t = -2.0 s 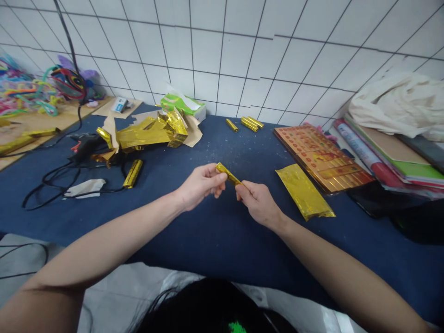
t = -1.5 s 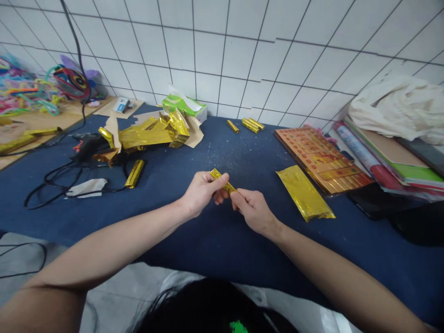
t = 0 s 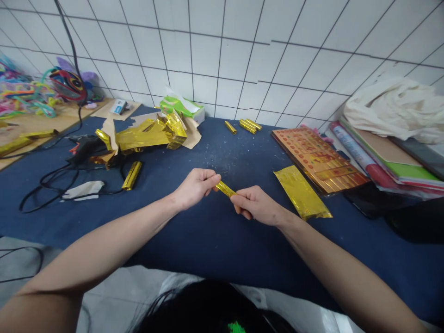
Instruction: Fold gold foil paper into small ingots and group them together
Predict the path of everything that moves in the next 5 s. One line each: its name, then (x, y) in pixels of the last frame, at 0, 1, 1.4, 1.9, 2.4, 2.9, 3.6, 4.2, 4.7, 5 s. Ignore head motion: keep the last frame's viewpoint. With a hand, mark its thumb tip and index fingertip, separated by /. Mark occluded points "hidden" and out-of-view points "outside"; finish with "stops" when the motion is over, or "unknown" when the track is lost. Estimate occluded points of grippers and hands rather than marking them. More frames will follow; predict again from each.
small folded gold foil strip: (224, 189) (229, 193) (231, 196) (229, 190) (228, 192) (228, 194) (230, 200) (227, 189) (227, 198) (225, 191)
left hand: (225, 177)/(215, 191) (228, 192)/(222, 202) (229, 196)/(225, 206) (227, 188)/(219, 196) (227, 193)/(225, 200) (227, 196)/(224, 204) (231, 201)/(222, 211) (223, 181)/(210, 194) (227, 192)/(219, 203) (224, 182)/(209, 195)
right hand: (229, 198)/(237, 213) (231, 195)/(240, 208) (227, 201)/(234, 214) (230, 198)/(247, 209) (231, 195)/(246, 208) (232, 196)/(243, 209) (228, 199)/(241, 213) (238, 188)/(246, 206) (228, 201)/(236, 215) (233, 195)/(242, 209)

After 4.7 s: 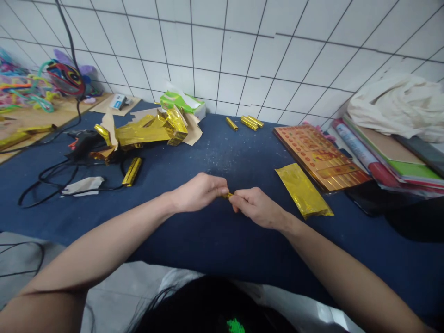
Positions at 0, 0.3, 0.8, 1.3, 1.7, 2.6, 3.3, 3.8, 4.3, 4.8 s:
small folded gold foil strip: (228, 195) (226, 188) (229, 195) (228, 189) (228, 184) (232, 193) (229, 180) (230, 191) (227, 207) (225, 189)
left hand: (228, 189)/(220, 200) (226, 179)/(210, 192) (223, 186)/(227, 189) (229, 192)/(224, 202) (222, 175)/(214, 187) (228, 191)/(225, 199) (220, 174)/(214, 182) (228, 185)/(225, 187) (233, 204)/(218, 212) (223, 184)/(209, 193)
right hand: (229, 198)/(237, 213) (234, 192)/(243, 207) (230, 192)/(236, 202) (227, 197)/(234, 210) (234, 190)/(242, 205) (228, 197)/(236, 208) (235, 186)/(251, 199) (231, 195)/(244, 206) (224, 209)/(242, 218) (234, 192)/(248, 209)

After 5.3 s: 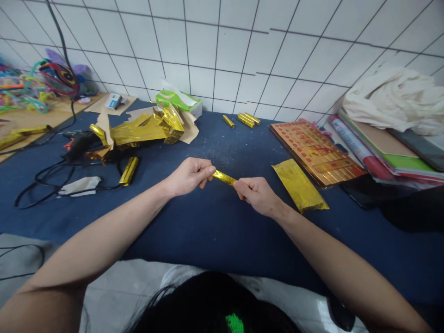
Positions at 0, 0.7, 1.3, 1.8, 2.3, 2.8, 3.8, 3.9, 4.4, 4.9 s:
small folded gold foil strip: (224, 178) (228, 187) (228, 186) (224, 180) (223, 179) (225, 185) (226, 183) (226, 183) (225, 172) (226, 176)
left hand: (219, 169)/(210, 182) (221, 180)/(226, 178) (227, 182)/(220, 194) (221, 170)/(215, 183) (221, 167)/(214, 183) (224, 183)/(215, 193) (219, 180)/(213, 189) (219, 179)/(212, 189) (216, 169)/(208, 181) (217, 166)/(207, 181)
right hand: (234, 183)/(244, 199) (229, 185)/(235, 197) (228, 188)/(234, 203) (229, 186)/(243, 199) (230, 185)/(243, 199) (230, 188)/(240, 200) (236, 180)/(245, 196) (236, 180)/(245, 196) (248, 168)/(244, 188) (236, 178)/(244, 194)

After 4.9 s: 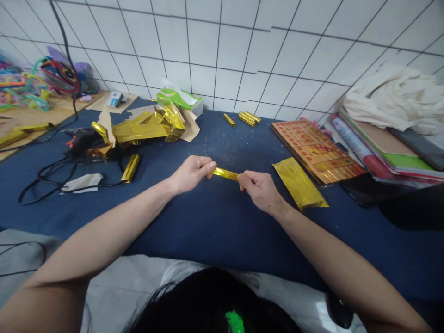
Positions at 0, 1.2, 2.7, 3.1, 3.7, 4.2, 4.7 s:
left hand: (218, 164)/(208, 178) (223, 177)/(223, 178) (221, 171)/(217, 181) (217, 167)/(217, 174) (226, 174)/(221, 180) (225, 180)/(223, 181) (224, 181)/(228, 178)
right hand: (237, 176)/(244, 192) (237, 173)/(238, 181) (232, 179)/(240, 196) (243, 165)/(237, 189) (231, 180)/(235, 188) (232, 180)/(235, 190) (234, 176)/(233, 189)

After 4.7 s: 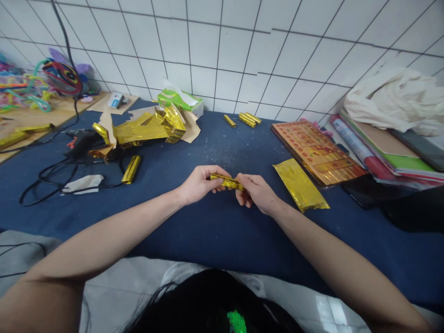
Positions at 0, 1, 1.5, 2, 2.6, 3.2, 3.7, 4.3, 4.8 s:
small folded gold foil strip: (227, 181) (226, 182) (227, 177) (230, 190) (229, 179) (228, 187) (231, 166) (223, 175) (226, 174)
left hand: (225, 182)/(229, 178) (222, 175)/(216, 187) (220, 175)/(223, 176) (226, 189)/(225, 198) (223, 174)/(219, 186) (226, 184)/(224, 193) (229, 173)/(223, 174) (226, 171)/(217, 177) (221, 168)/(216, 180)
right hand: (235, 177)/(234, 190) (233, 184)/(240, 196) (232, 183)/(236, 188) (226, 194)/(232, 202) (234, 184)/(241, 191) (228, 189)/(238, 199) (237, 174)/(238, 190) (230, 182)/(235, 199) (236, 174)/(242, 192)

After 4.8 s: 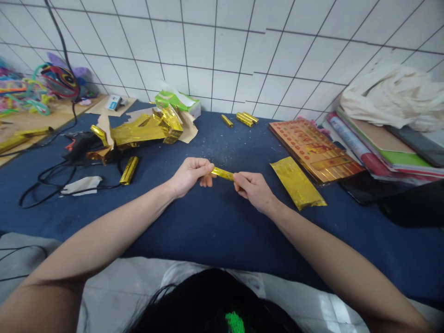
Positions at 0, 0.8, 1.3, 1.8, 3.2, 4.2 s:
small folded gold foil strip: (223, 173) (239, 181) (235, 183) (233, 182) (231, 182) (235, 182)
left hand: (218, 167)/(213, 179) (234, 192)/(230, 203) (234, 193)/(226, 205) (235, 187)/(228, 202) (229, 182)/(223, 182) (224, 183)/(222, 180)
right hand: (233, 173)/(240, 191) (225, 184)/(233, 201) (242, 166)/(248, 188) (237, 170)/(236, 179) (232, 176)/(234, 189) (236, 170)/(240, 183)

